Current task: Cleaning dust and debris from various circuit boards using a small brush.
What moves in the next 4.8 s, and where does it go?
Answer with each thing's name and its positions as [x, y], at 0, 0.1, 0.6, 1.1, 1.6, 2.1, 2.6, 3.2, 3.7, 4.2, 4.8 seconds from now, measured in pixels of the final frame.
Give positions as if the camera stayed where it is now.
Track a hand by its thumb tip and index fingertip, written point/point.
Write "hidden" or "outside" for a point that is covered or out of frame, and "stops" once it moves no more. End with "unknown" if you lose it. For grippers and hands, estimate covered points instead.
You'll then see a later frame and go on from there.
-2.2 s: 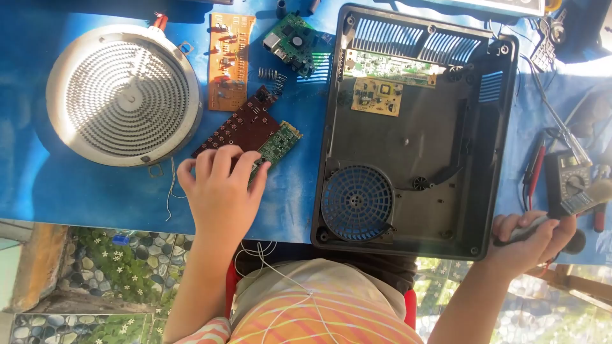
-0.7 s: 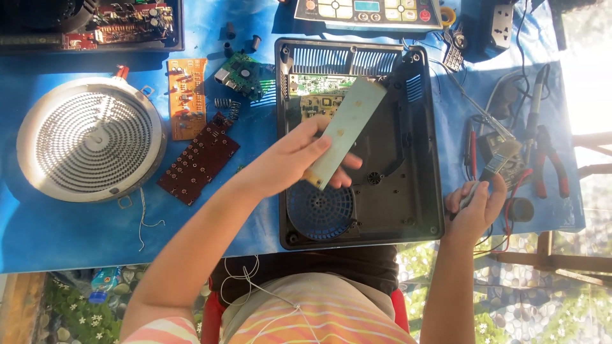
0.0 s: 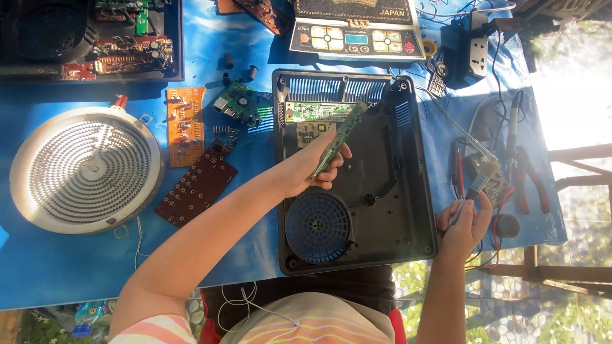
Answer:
long narrow green circuit board: [338, 141] [338, 140] [343, 143] [334, 130] [346, 143] [336, 134] [337, 132] [339, 134] [335, 129] [340, 137] [339, 137]
small paintbrush with dark handle: [471, 193] [472, 193] [404, 148] [351, 182] [389, 153] [362, 169] [374, 170] [358, 181] [356, 190] [359, 186] [353, 188]
left hand: [329, 128]/[349, 155] [330, 125]/[352, 155] [334, 126]/[364, 137] [317, 122]/[355, 142] [331, 139]/[361, 136] [328, 135]/[354, 127] [318, 125]/[355, 125] [323, 130]/[356, 129] [320, 124]/[354, 125] [322, 129]/[361, 134] [322, 130]/[359, 131]
right hand: [474, 204]/[478, 190] [473, 204]/[479, 189] [410, 173]/[408, 150] [365, 204]/[351, 185] [398, 179]/[392, 153] [374, 191]/[361, 171] [386, 192]/[374, 168] [376, 204]/[358, 182] [375, 211]/[357, 193] [379, 205]/[361, 181] [371, 211]/[353, 190]

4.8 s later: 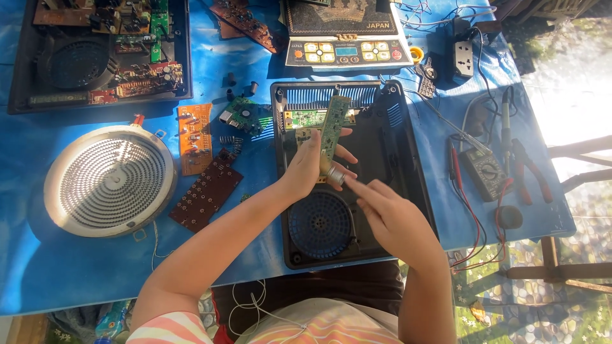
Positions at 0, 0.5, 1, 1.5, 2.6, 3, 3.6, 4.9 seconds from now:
long narrow green circuit board: [331, 137] [331, 138] [327, 134] [321, 132] [353, 159] [346, 157] [349, 159] [339, 152]
small paintbrush with dark handle: [346, 182] [357, 172] [361, 177] [353, 190] [382, 178] [407, 153] [394, 165] [369, 159]
left hand: [314, 130]/[350, 131] [315, 134]/[351, 135] [309, 131]/[345, 128] [305, 129]/[342, 127] [335, 148]/[367, 158] [333, 144]/[364, 155] [337, 145]/[369, 150] [325, 140]/[351, 128]
right hand: [363, 201]/[347, 183] [371, 194]/[358, 172] [377, 195]/[361, 178] [360, 205]/[355, 192] [400, 190]/[386, 180] [423, 165]/[411, 159] [401, 177]/[398, 166] [374, 179]/[365, 163]

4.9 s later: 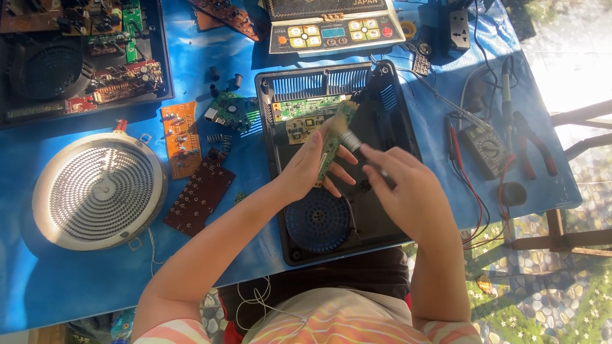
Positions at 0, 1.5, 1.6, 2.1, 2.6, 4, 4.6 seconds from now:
long narrow green circuit board: [332, 144] [331, 141] [324, 133] [309, 122] [311, 122] [315, 129] [319, 127]
small paintbrush with dark handle: [362, 150] [369, 135] [349, 169] [342, 181] [341, 180] [343, 158] [346, 174]
left hand: [316, 134]/[343, 117] [304, 129]/[340, 114] [295, 123]/[329, 106] [283, 116]/[308, 97] [287, 116]/[315, 101] [298, 121]/[317, 104] [302, 122]/[323, 104]
right hand: [369, 171]/[359, 155] [375, 159]/[367, 140] [358, 186]/[347, 173] [352, 194]/[342, 181] [350, 196]/[341, 184] [354, 176]/[344, 163] [367, 184]/[350, 174]

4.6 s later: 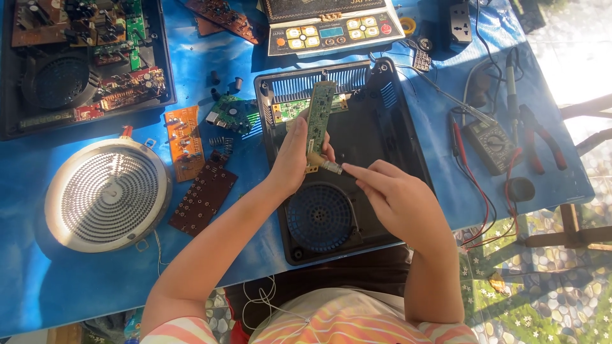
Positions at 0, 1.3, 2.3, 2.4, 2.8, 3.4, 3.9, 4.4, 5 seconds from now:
long narrow green circuit board: [318, 125] [315, 124] [322, 132] [321, 131] [316, 132] [320, 136] [315, 129] [318, 132] [327, 139]
small paintbrush with dark handle: [344, 171] [343, 156] [343, 159] [345, 171] [343, 167] [348, 160] [341, 174] [353, 166] [352, 153]
left hand: [299, 121]/[321, 102] [297, 120]/[319, 100] [303, 138]/[328, 110] [301, 137]/[326, 107] [291, 136]/[322, 108] [296, 136]/[327, 111] [291, 128]/[318, 107] [298, 129]/[321, 106] [308, 136]/[334, 113]
right hand: [365, 181]/[348, 171] [355, 170]/[342, 155] [358, 177]/[340, 166] [362, 184]/[344, 173] [361, 181]/[342, 169] [365, 179]/[344, 163] [362, 189]/[340, 175] [371, 185]/[350, 164] [370, 175]/[351, 155]

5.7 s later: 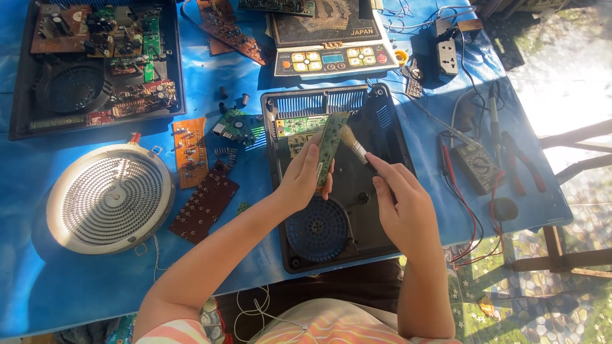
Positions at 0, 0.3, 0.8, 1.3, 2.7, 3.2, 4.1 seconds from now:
long narrow green circuit board: [327, 153] [318, 143] [321, 146] [312, 142] [318, 145] [319, 145] [304, 138]
small paintbrush with dark handle: [367, 159] [348, 173] [352, 152] [340, 194] [340, 163] [346, 169] [367, 210]
left hand: [310, 148]/[333, 129] [300, 140]/[319, 121] [302, 142]/[325, 124] [292, 139]/[313, 119] [302, 141]/[325, 131] [304, 138]/[331, 137] [292, 131]/[325, 136]
right hand: [382, 179]/[367, 158] [363, 187]/[348, 173] [367, 169]/[351, 153] [362, 202]/[342, 198] [355, 185]/[337, 161] [363, 189]/[346, 165] [375, 221]/[363, 203]

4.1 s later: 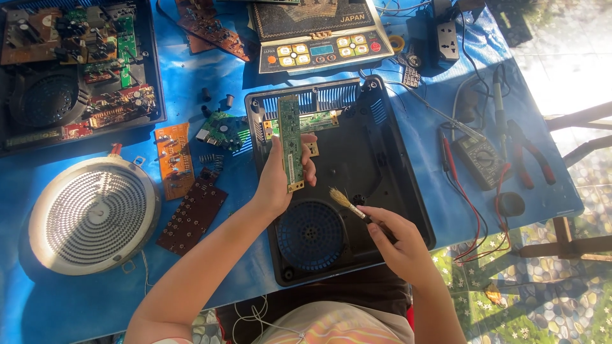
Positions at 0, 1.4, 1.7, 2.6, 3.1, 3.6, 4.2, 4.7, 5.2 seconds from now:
long narrow green circuit board: [292, 142] [306, 142] [282, 127] [276, 126] [264, 130] [257, 130] [267, 132] [262, 131] [257, 131]
small paintbrush with dark handle: [363, 216] [334, 168] [336, 162] [306, 141] [299, 145] [292, 161] [301, 146] [295, 165] [296, 176]
left hand: [278, 136]/[315, 139] [300, 141]/[310, 121] [274, 133]/[292, 116] [263, 136]/[272, 107] [253, 135]/[261, 105] [242, 132]/[250, 103] [247, 131]/[258, 101] [250, 134]/[253, 105] [244, 131]/[248, 102]
right hand: [371, 227]/[358, 209] [344, 188]/[332, 169] [345, 180]/[336, 162] [316, 156]/[305, 138] [312, 163]/[300, 144] [314, 173]/[292, 160] [321, 162]/[299, 146] [315, 179]/[293, 164] [314, 183]/[297, 173]

